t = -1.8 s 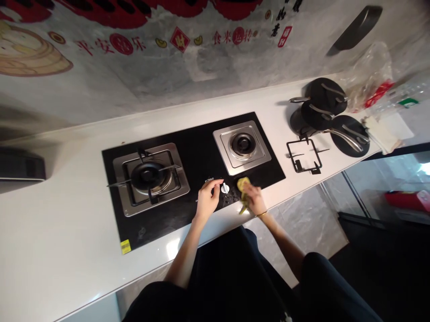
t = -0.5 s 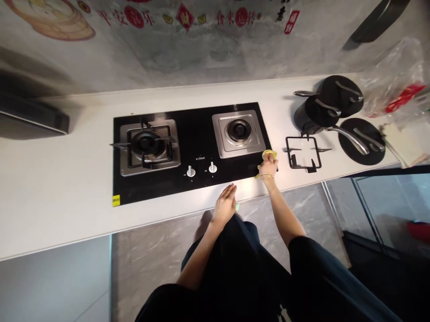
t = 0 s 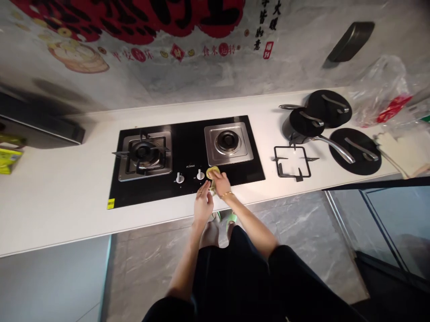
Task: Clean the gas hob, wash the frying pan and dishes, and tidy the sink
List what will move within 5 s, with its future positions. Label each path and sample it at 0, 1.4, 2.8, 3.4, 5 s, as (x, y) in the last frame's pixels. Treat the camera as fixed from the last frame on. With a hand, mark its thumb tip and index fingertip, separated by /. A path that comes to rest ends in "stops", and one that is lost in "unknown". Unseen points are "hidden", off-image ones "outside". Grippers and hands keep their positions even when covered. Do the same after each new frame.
yellow cleaning cloth: (213, 174) (229, 169) (249, 163) (248, 164) (248, 169)
left hand: (209, 193)/(213, 182) (213, 193)/(220, 183) (247, 167)/(248, 162) (244, 168)/(245, 164) (224, 196)/(231, 186)
right hand: (218, 183)/(212, 173) (223, 180)/(221, 169) (247, 171)/(242, 165) (245, 171)/(241, 168) (247, 180)/(243, 169)

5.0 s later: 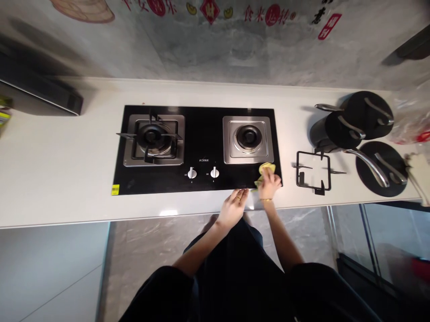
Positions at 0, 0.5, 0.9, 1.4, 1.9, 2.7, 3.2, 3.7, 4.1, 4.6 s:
yellow cleaning cloth: (265, 172) (229, 184) (223, 186) (216, 190) (216, 190) (216, 190) (216, 190) (216, 190) (218, 185) (201, 146)
black square burner grate: (313, 171) (313, 171) (313, 171) (313, 170) (305, 170) (248, 138) stops
left hand: (241, 201)/(249, 192) (224, 205)/(230, 201) (222, 193)/(227, 183) (294, 174)/(295, 166) (295, 166)/(293, 166) (228, 136)/(229, 136) (227, 136)/(229, 137) (216, 137)/(217, 128) (211, 203)/(216, 195) (190, 193)/(195, 184)
right hand: (263, 183)/(261, 172) (228, 193)/(224, 185) unknown

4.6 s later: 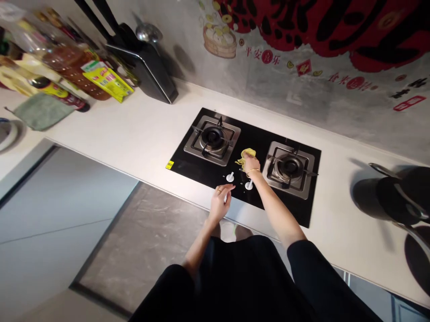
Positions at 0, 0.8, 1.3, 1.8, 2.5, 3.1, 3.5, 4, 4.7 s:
yellow cleaning cloth: (247, 157) (254, 174) (251, 194) (249, 161) (237, 173) (246, 127) (241, 151) (235, 186) (304, 214)
left hand: (229, 192)/(236, 187) (225, 179)/(234, 177) (228, 184)/(236, 184) (215, 173)/(224, 172) (223, 155)/(232, 150) (217, 171)/(226, 166) (220, 170)/(229, 167) (217, 175)/(226, 173) (246, 198)/(256, 200)
right hand: (247, 160)/(243, 154) (259, 180)/(248, 179) (254, 206)/(244, 196) (251, 168)/(247, 158) (245, 176)/(231, 171) (246, 134)/(242, 126) (246, 159)/(235, 152) (233, 194)/(225, 185) (303, 219)/(309, 212)

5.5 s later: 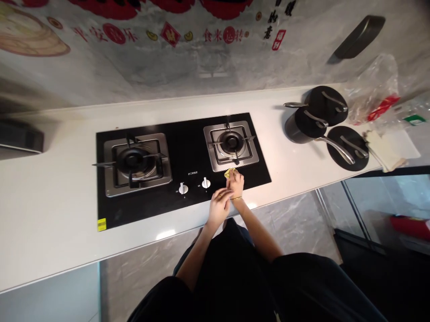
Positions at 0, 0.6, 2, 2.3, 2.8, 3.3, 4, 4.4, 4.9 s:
yellow cleaning cloth: (230, 174) (262, 177) (278, 169) (271, 189) (261, 190) (152, 226) (151, 201) (135, 204) (153, 203)
left hand: (227, 198)/(236, 193) (202, 211)/(211, 205) (226, 216)/(235, 214) (244, 212)/(251, 208) (206, 223)/(210, 215) (128, 246)/(135, 235) (97, 241)/(107, 230) (92, 230)/(103, 220) (116, 236)/(128, 228)
right hand: (232, 177)/(233, 168) (259, 184)/(258, 174) (282, 174)/(278, 167) (271, 194)/(266, 186) (259, 196)/(263, 186) (152, 231)/(153, 216) (151, 206)/(150, 194) (143, 208)/(141, 196) (148, 211)/(152, 196)

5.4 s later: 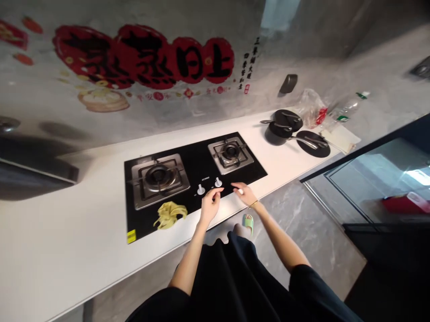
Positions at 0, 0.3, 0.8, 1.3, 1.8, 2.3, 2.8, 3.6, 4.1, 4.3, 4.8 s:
black lidded saucepan with steel handle: (278, 132) (278, 132) (281, 130) (251, 130) (230, 143) (231, 142) (234, 141) stops
left hand: (219, 193)/(223, 189) (272, 171)/(276, 169) (278, 162)/(281, 159) (280, 149)/(276, 143) (272, 145)/(268, 138) (270, 144)/(267, 135) (242, 142)/(228, 140) (240, 142)/(232, 136) (205, 170)/(209, 174) (157, 209)/(158, 206) (124, 188)/(124, 183)
right hand: (236, 188)/(232, 183) (303, 150)/(307, 142) (297, 145)/(302, 146) (282, 143)/(284, 144) (265, 147)/(266, 148) (265, 143)/(266, 143) (261, 142)/(268, 142) (262, 140)/(268, 142) (249, 154)/(242, 151) (209, 186)/(206, 185) (176, 170)/(177, 165)

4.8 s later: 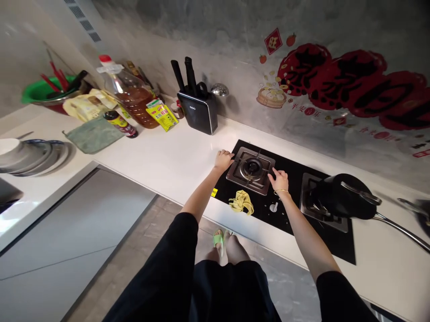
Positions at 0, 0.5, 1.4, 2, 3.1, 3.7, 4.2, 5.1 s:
yellow cleaning cloth: (242, 202) (242, 202) (242, 202) (234, 172) (230, 176) (230, 176) (258, 187) (242, 190)
black square burner grate: (252, 168) (254, 166) (193, 158) stops
left hand: (233, 160)/(235, 156) (239, 155)/(239, 157) (180, 149)/(183, 147) (214, 184)/(220, 180) (225, 175)/(229, 171) (224, 173)/(230, 172) (225, 188)/(231, 183) (237, 184)/(231, 190)
right hand: (269, 175)/(271, 170) (269, 168)/(270, 169) (213, 166)/(216, 160) (231, 179)/(232, 170) (229, 178)/(228, 172) (228, 179)/(228, 171) (251, 192)/(254, 183) (255, 190)/(254, 191)

